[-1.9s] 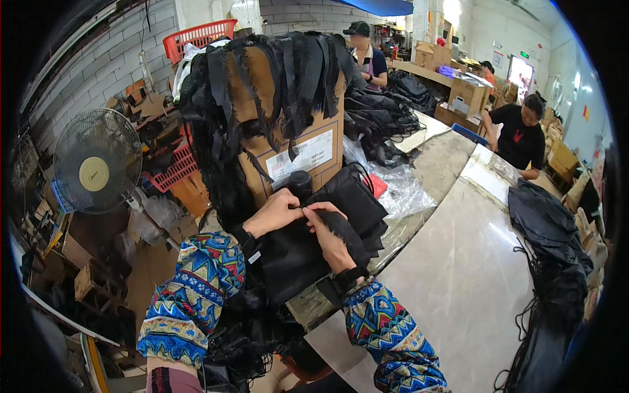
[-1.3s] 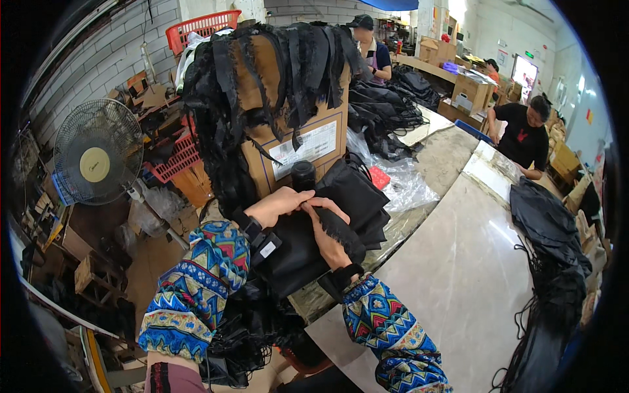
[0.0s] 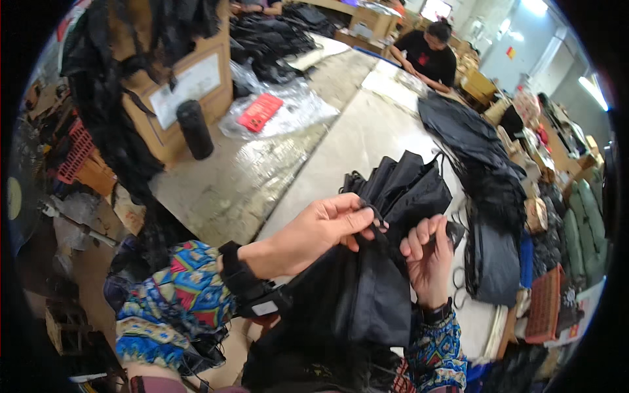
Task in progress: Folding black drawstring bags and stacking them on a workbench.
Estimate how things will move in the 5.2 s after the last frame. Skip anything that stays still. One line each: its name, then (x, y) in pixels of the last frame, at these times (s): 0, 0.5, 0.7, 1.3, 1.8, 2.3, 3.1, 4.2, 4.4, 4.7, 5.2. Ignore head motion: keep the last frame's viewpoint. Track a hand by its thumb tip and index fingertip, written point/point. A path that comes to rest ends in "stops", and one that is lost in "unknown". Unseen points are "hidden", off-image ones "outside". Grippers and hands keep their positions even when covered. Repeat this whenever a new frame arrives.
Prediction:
bundle of folded black bags: (374, 246) (377, 261) (383, 265) (378, 272) (380, 266) (399, 281) (412, 255) (384, 290) (379, 295) (384, 295) (393, 301)
frayed black fabric strip: (385, 236) (379, 247) (377, 248) (401, 249) (373, 261) (398, 278) (389, 218) (434, 255) (419, 242) (426, 232) (433, 239)
left hand: (368, 211)/(376, 219) (354, 244)/(355, 238) (346, 281)/(346, 262) (379, 240)/(369, 239) (335, 237)/(343, 250) (353, 252)/(359, 272) (339, 264)/(347, 268) (350, 226)/(364, 242) (347, 249)/(365, 255) (362, 270)/(366, 303) (366, 272)/(350, 304)
right hand: (445, 217)/(430, 228) (440, 232)/(427, 242) (440, 233)/(427, 241) (412, 236)/(399, 246) (437, 261)/(425, 272) (447, 275)/(437, 285) (373, 246)/(378, 245) (408, 313)/(413, 311) (404, 295)/(410, 292) (411, 294)/(416, 293) (431, 325)/(428, 323)

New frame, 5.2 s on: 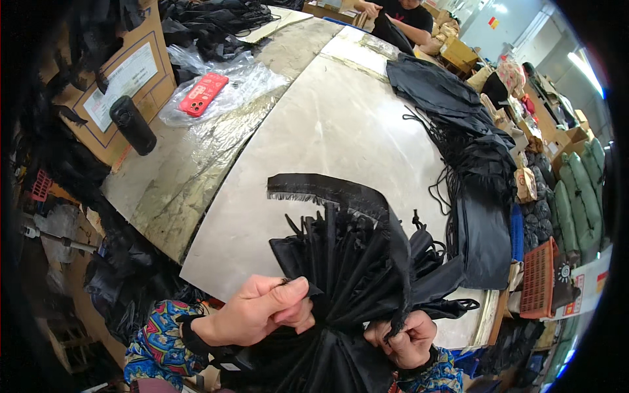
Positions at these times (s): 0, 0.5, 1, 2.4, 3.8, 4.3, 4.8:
bundle of folded black bags: (339, 309) (335, 296) (335, 314) (340, 280) (363, 271) (367, 278) (344, 270)
frayed black fabric strip: (391, 228) (378, 223) (303, 247) (293, 247) (279, 244) (230, 286) hidden
left hand: (296, 277)/(278, 317) (286, 256)/(273, 293) (272, 282)/(305, 290) (270, 272)/(276, 268) (288, 279)/(294, 283) (277, 273)/(286, 286) (254, 271)/(260, 281)
right hand: (394, 335)/(392, 331) (399, 301)/(393, 307) (328, 300)/(328, 279) (294, 291)/(314, 292) (308, 321)/(300, 310) (373, 298)/(347, 316) (362, 315)/(361, 315)

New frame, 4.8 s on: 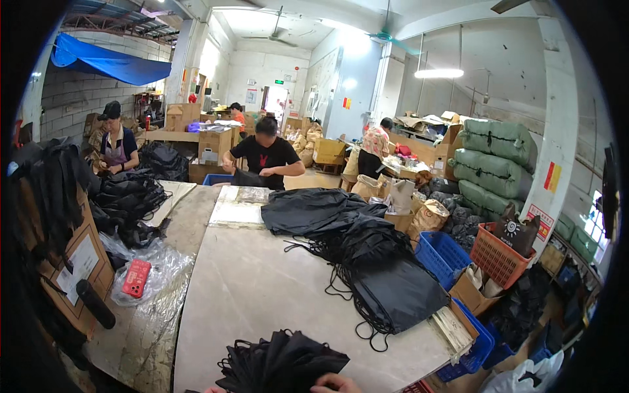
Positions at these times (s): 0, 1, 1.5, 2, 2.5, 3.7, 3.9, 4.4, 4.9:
bundle of folded black bags: (280, 366) outside outside outside outside outside outside outside hidden
left hand: (223, 389)/outside outside outside outside outside outside outside outside outside
right hand: (311, 387)/(313, 388) outside outside outside outside outside outside outside outside

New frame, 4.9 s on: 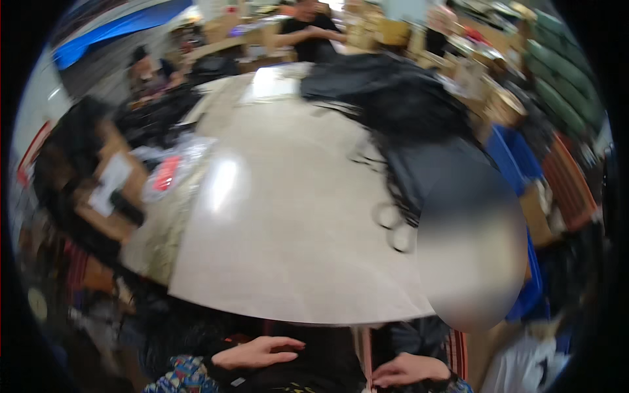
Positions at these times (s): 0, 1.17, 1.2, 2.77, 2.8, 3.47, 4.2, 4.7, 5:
frayed black fabric strip: hidden (105, 251) (105, 248) (140, 241) (142, 241) (158, 229) (155, 216) stops
black drawstring bag: (447, 182) (447, 182) (447, 182) (447, 182) (447, 182) (447, 182) (424, 233) (324, 268) (295, 257)
left hand: (298, 353)/(304, 343) (116, 246)/(119, 249) (117, 245)/(119, 248) (139, 225)/(148, 232) (140, 228)/(149, 235) (208, 263)/(207, 245) (284, 206)/(286, 187) (293, 221)/(294, 218) (126, 298)/(130, 306)
right hand: (380, 383)/(372, 379) (255, 342)/(251, 335) (250, 340)/(247, 333) (204, 248)/(210, 255) (206, 248)/(212, 253) (246, 281)/(240, 258) (393, 264)/(400, 260) (325, 253)/(331, 214) (318, 237)/(321, 200)

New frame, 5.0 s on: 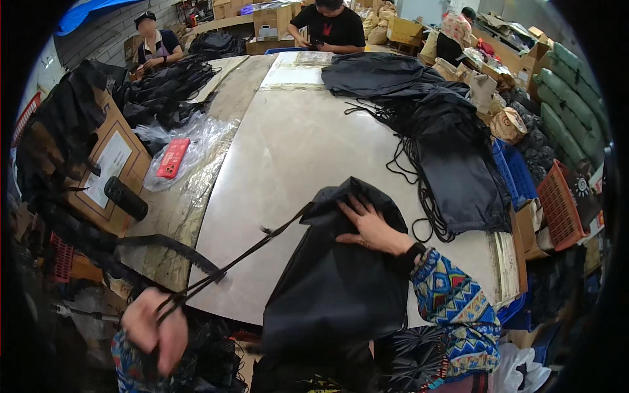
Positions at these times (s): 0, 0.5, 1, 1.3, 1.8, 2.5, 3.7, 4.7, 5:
black drawstring bag: (339, 275) (333, 259) (325, 254) (333, 253) (328, 250) (319, 266) (315, 294) (314, 267) (311, 266)
left hand: (148, 348)/(153, 353) (327, 247)/(325, 237) (314, 231)/(310, 226) (299, 253)/(289, 240) (269, 202)/(259, 192) (320, 214)/(321, 200) (301, 287)/(327, 278) (333, 294)/(334, 256) (336, 294)/(337, 264)
right hand: (338, 242)/(341, 202) (384, 209)/(392, 185) (452, 207)/(439, 213) (387, 269)/(399, 248) (379, 198)/(387, 184) (399, 224)/(389, 208) (377, 334)/(357, 327) (382, 261)/(377, 263) (360, 276)/(374, 244)

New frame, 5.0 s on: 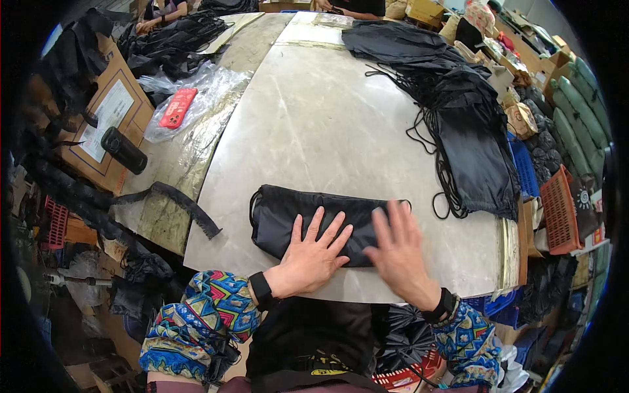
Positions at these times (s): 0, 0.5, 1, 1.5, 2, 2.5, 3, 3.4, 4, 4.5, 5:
black drawstring bag: (329, 226) (313, 231) (192, 204) (147, 190) (157, 169) (145, 188) stops
black drawstring bag: (478, 165) (478, 165) (478, 165) (478, 165) (491, 169) (422, 259) (365, 267) (360, 244) (333, 224) (342, 220) (330, 211)
left hand: (345, 260)/(348, 227) (269, 211)/(245, 184) (200, 199)/(206, 197) (139, 217)/(135, 222) (147, 200)/(125, 180) (334, 212)/(330, 161) (263, 238)/(262, 242) (223, 290)/(226, 303) (320, 211)/(318, 201) (318, 202)/(316, 194) (316, 229)/(308, 216)
right hand: (374, 242)/(391, 208) (356, 261)/(367, 221) (374, 260)/(383, 221) (373, 264)/(375, 235) (464, 185)/(469, 179) (416, 235)/(427, 200) (351, 251)/(355, 201) (339, 205)/(344, 167) (426, 176)/(419, 173) (461, 198)/(447, 176) (339, 227)/(355, 221)

